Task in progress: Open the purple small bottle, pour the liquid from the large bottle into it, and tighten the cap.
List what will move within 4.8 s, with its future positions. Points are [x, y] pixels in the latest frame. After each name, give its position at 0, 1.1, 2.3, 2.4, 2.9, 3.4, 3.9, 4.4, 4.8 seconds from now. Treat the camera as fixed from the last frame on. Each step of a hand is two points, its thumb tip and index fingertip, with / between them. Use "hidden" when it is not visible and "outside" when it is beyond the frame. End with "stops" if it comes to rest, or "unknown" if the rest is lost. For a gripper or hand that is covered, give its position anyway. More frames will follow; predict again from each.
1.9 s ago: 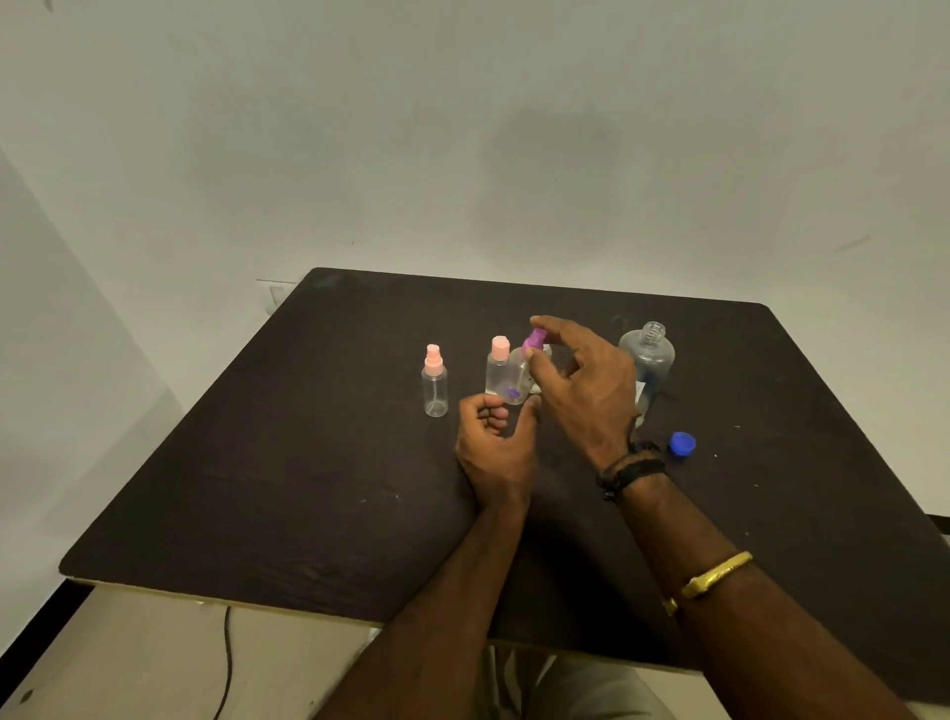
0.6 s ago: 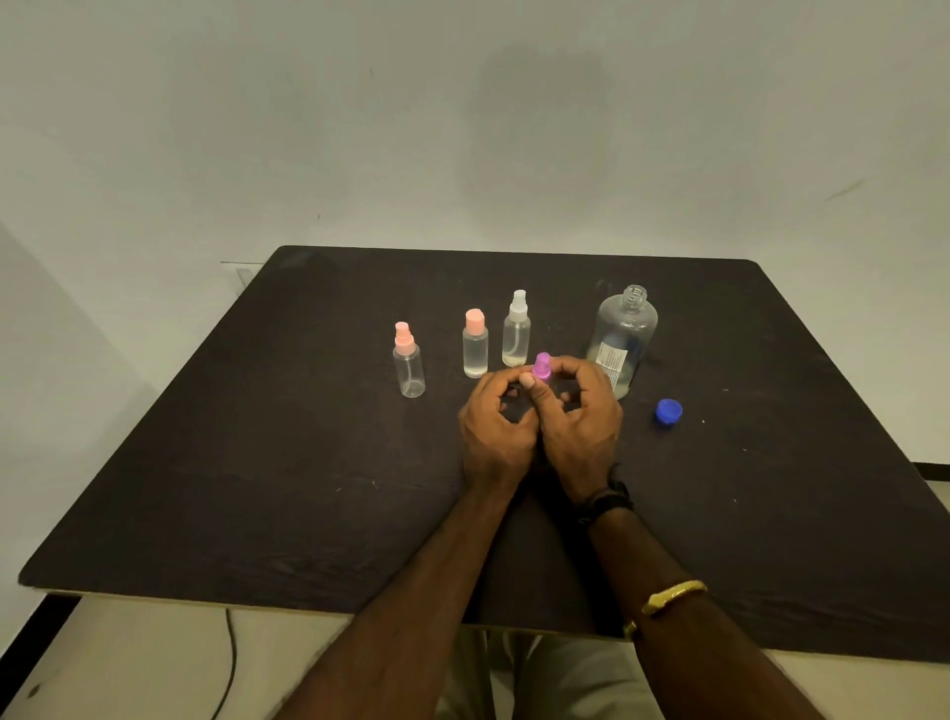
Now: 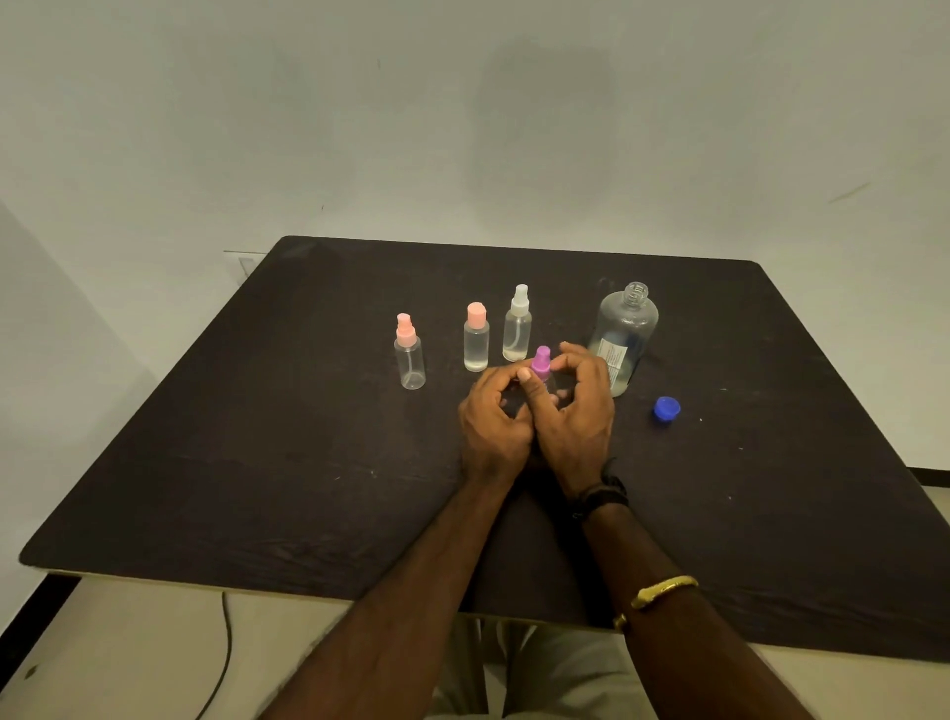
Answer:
purple spray cap with tube: [542, 361] [543, 356] [598, 309] [596, 328] [579, 396] [575, 407] [583, 407] stops
left hand: [534, 389]/[531, 367] [543, 398]/[526, 362] [548, 397]/[517, 358] [550, 396]/[520, 359] [557, 401]/[529, 361] stops
right hand: [526, 369]/[549, 359] [535, 370]/[549, 348] [591, 320]/[617, 292] [586, 333]/[613, 315] [567, 393]/[586, 394] [563, 394]/[581, 400] [602, 351]/[612, 335] [591, 332]/[664, 299] [593, 334]/[662, 300]

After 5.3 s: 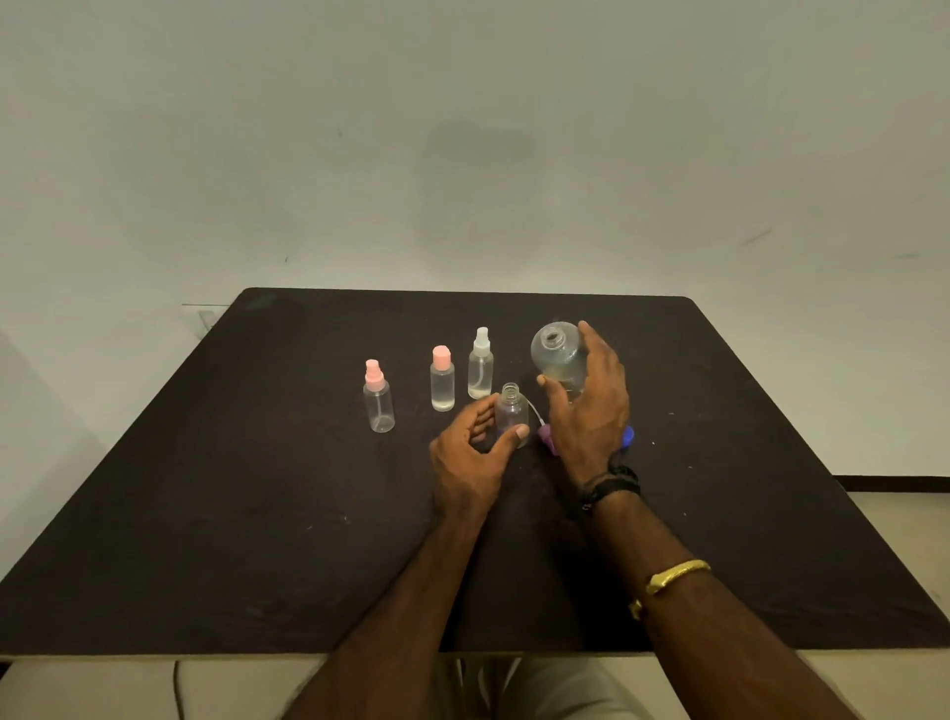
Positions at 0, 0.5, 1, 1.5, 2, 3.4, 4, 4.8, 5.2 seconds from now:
large clear labeled bottle: [561, 361] [564, 365] [573, 362] [578, 354] [578, 352] [586, 345] stops
right hand: [544, 378]/[587, 329] [559, 387]/[560, 337] [565, 384]/[556, 337] [572, 377]/[555, 335] [578, 378]/[554, 335] [593, 380]/[561, 327] [597, 380]/[565, 326] stops

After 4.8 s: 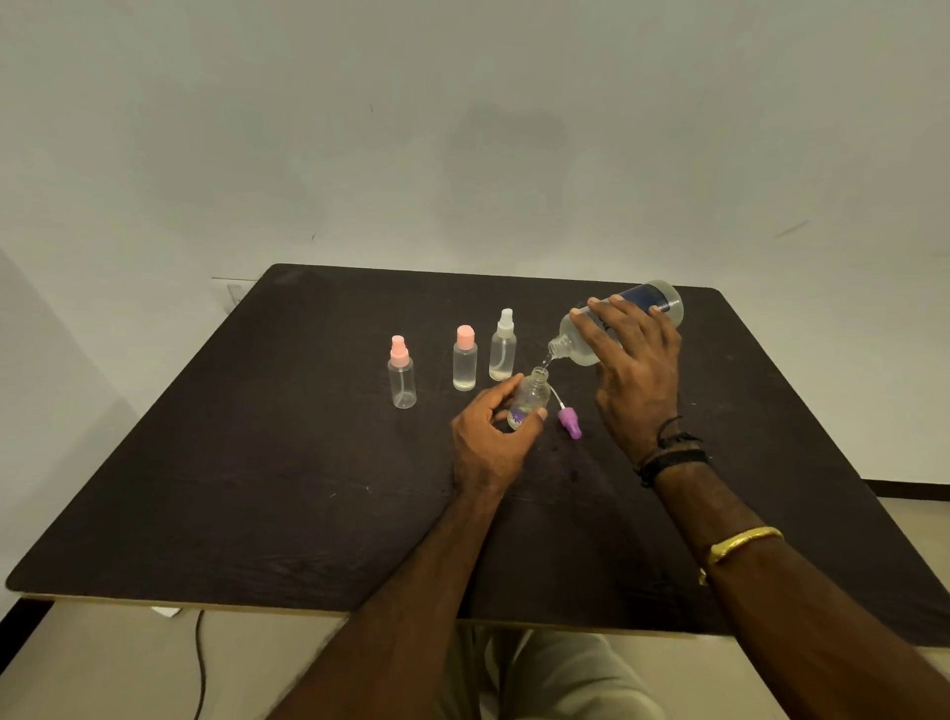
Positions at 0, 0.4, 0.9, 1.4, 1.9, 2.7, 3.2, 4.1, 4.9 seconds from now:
large clear labeled bottle: [617, 324] [619, 323] [617, 324] [615, 322] [616, 322] [613, 325] [591, 352] [594, 360] [596, 348]
right hand: [621, 360]/[590, 308] [622, 360]/[590, 308] [620, 360]/[587, 310] [619, 360]/[588, 309] [618, 362]/[587, 309] [612, 364]/[586, 312] [580, 376]/[584, 325] [578, 361]/[628, 323] [563, 394]/[576, 383]

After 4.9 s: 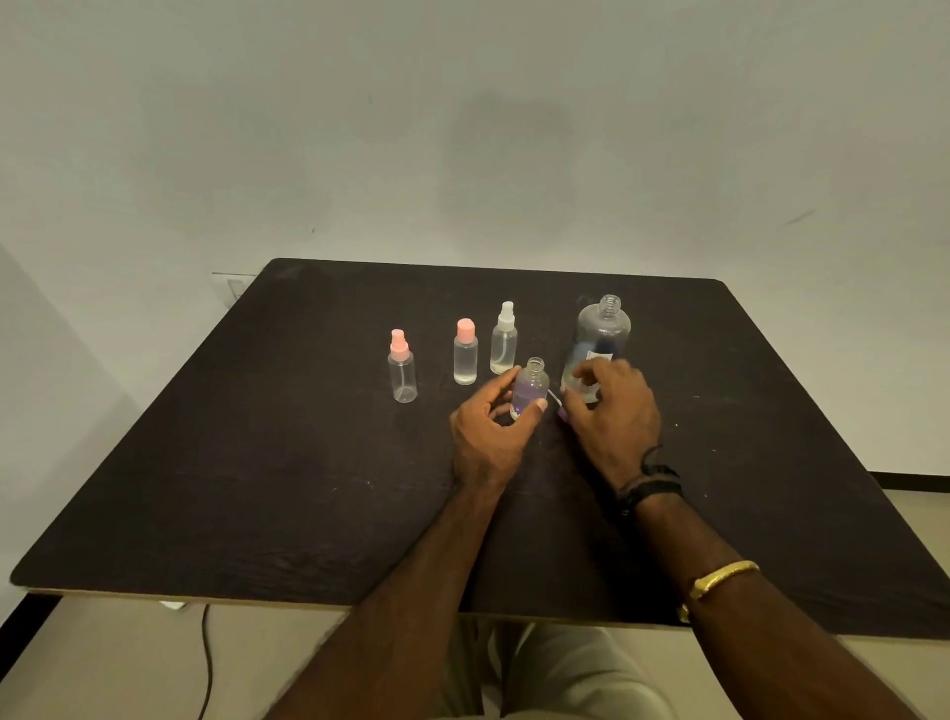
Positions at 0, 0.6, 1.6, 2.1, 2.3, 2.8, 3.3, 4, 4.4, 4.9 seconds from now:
small clear purple-tinted bottle: [530, 387] [528, 387] [529, 389] [526, 392] [524, 395] [522, 393] [524, 392] [521, 396] [520, 397] [501, 367]
purple spray cap with tube: [564, 414] [578, 391] [569, 341] [538, 356] [540, 354] [538, 356] [535, 356] [535, 356] [534, 355] [514, 329]
left hand: [536, 405]/[508, 370] [537, 403]/[508, 368] [538, 402]/[508, 368] [540, 399]/[512, 369] [539, 399]/[512, 365] [536, 400]/[512, 368] [541, 395]/[513, 365] [533, 396]/[511, 371] [530, 395]/[512, 369] [511, 371]/[488, 343]
right hand: [566, 386]/[579, 376] [565, 386]/[575, 381] [561, 346]/[573, 322] [536, 361]/[536, 336] [521, 362]/[543, 335] [527, 367]/[541, 325] [538, 362]/[544, 323] [528, 365]/[534, 351] [520, 370]/[530, 361] [501, 343]/[517, 326]

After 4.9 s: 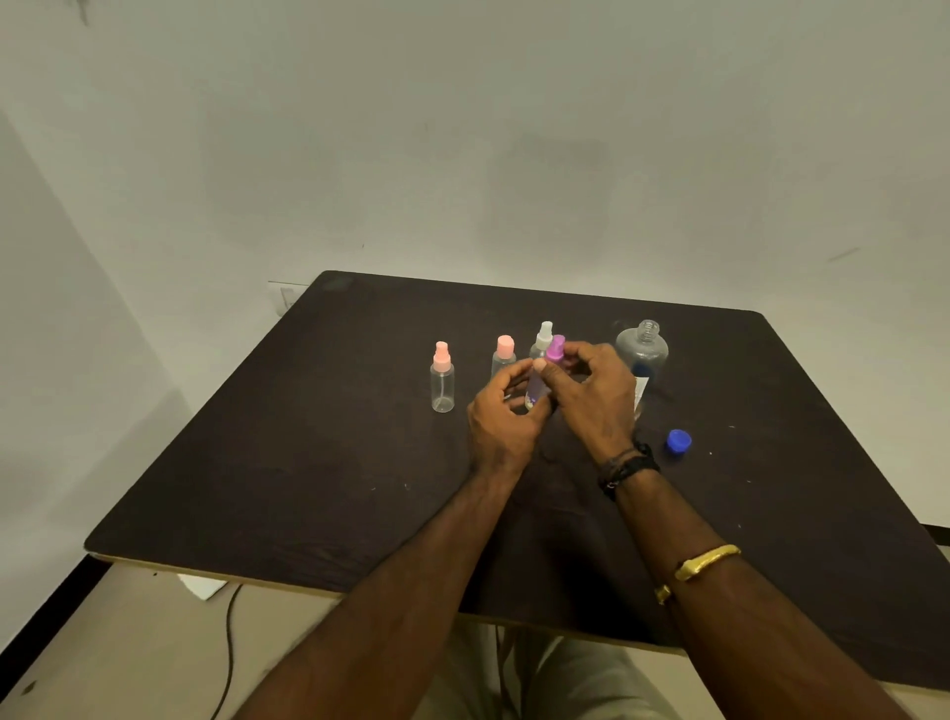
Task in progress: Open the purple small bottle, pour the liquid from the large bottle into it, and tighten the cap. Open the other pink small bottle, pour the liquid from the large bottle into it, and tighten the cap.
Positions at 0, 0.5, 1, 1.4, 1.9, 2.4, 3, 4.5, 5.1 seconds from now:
small clear purple-tinted bottle: [539, 384] [481, 371] [469, 388] [465, 393] hidden hidden [473, 386] stops
purple spray cap with tube: [555, 349] [497, 336] [476, 351] stops
small clear spray bottle: [442, 389] [442, 389] [442, 389] [442, 389] [442, 389] [434, 380] [506, 402] hidden hidden
pink spray cap with tube: [441, 353] [441, 353] [441, 353] [441, 353] [441, 353] [446, 345] [517, 365] [564, 399] [564, 398]
left hand: [549, 390]/[528, 361] [484, 377]/[459, 357] [455, 383]/[445, 367] [448, 390]/[438, 369] [431, 382]/[412, 361] [437, 376]/[407, 353] [519, 398]/[496, 370] [552, 425]/[554, 393] [552, 431]/[545, 397]
right hand: [541, 362]/[557, 347] [485, 344]/[499, 329] [472, 360]/[481, 348] [467, 366]/[479, 352] [441, 340]/[441, 314] [447, 342]/[445, 323] [513, 367]/[526, 341] [551, 407]/[578, 386] [556, 411]/[566, 384]

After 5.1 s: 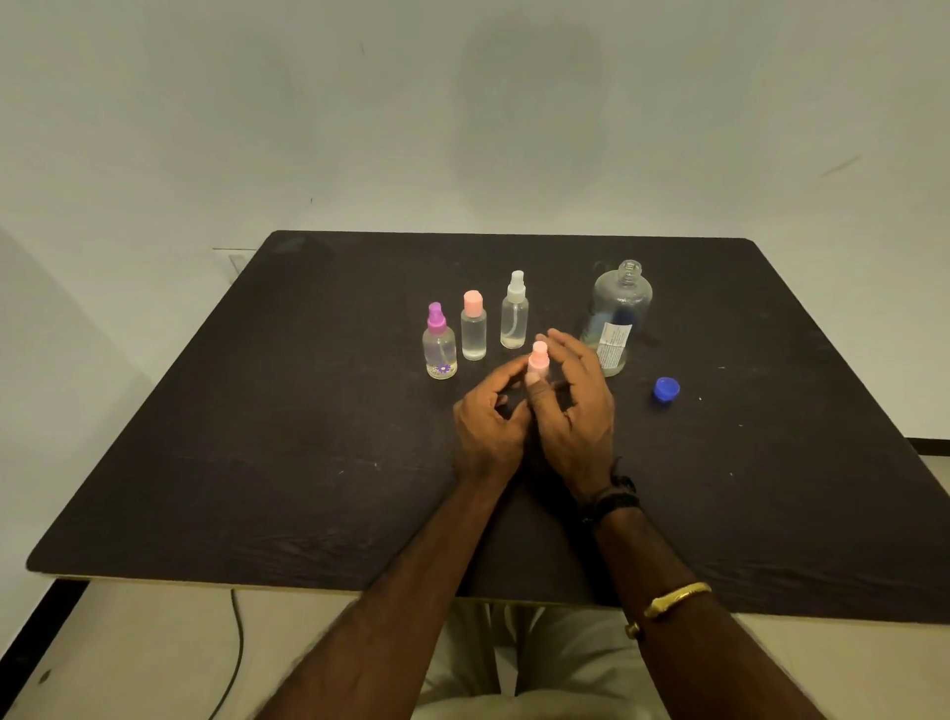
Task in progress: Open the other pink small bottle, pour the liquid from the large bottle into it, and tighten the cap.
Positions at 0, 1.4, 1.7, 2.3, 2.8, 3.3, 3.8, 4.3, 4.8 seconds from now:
large clear labeled bottle: [617, 318] [617, 318] [617, 318] [617, 318] [617, 318] [617, 318] [617, 318] [613, 318] [594, 313]
pink spray cap with tube: [539, 356] [558, 340] [563, 294] [569, 364] [562, 399] stops
left hand: [530, 391]/[519, 356] [542, 397]/[527, 355] [541, 403]/[520, 350] [546, 401]/[521, 353] [543, 402]/[525, 358] [549, 401]/[530, 359] stops
right hand: [531, 371]/[541, 340] [560, 353]/[576, 310] [564, 299]/[575, 266] [566, 368]/[575, 366] [553, 392]/[566, 397] [598, 353]/[606, 330] [588, 310]/[662, 279] [592, 312]/[659, 279] [567, 329]/[624, 277]

